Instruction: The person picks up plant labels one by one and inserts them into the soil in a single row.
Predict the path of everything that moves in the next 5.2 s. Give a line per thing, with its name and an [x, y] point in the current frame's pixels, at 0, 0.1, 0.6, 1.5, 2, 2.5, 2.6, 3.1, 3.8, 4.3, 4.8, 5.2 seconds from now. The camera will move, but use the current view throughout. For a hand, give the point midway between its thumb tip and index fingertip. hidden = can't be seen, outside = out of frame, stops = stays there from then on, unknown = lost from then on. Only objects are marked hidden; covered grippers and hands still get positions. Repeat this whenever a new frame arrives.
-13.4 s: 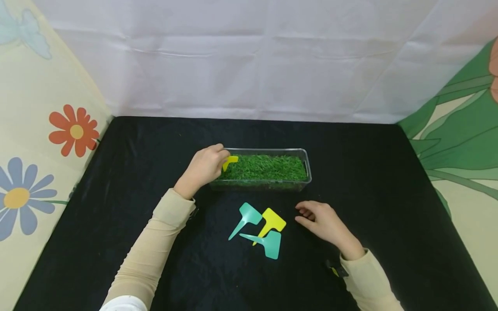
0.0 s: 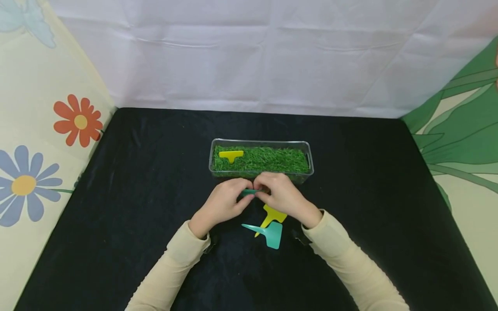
teal plant label: [249, 192] [249, 192] [249, 194] [251, 194] [251, 194] [250, 193] [250, 193] [246, 185] [244, 166] [246, 157] [250, 148] [250, 147]
left hand: [264, 194] [264, 194] [262, 198] [263, 199] [263, 197] [262, 196] [261, 195] [259, 186] [258, 167] [259, 157] [263, 147] [264, 146]
right hand: [265, 192] [265, 192] [263, 193] [270, 194] [289, 195] [307, 196] [310, 197] [317, 201] [321, 202] stops

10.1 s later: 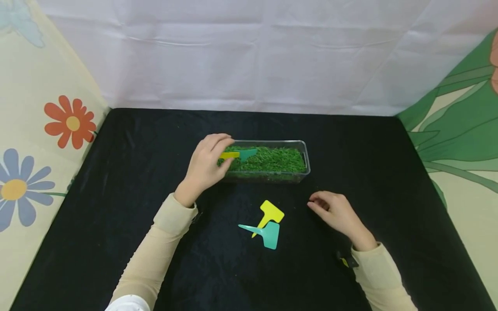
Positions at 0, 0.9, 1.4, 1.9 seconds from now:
left hand: [243, 150] [214, 178] [208, 178] [207, 178]
right hand: [319, 204] [314, 204] [307, 203] [295, 204]

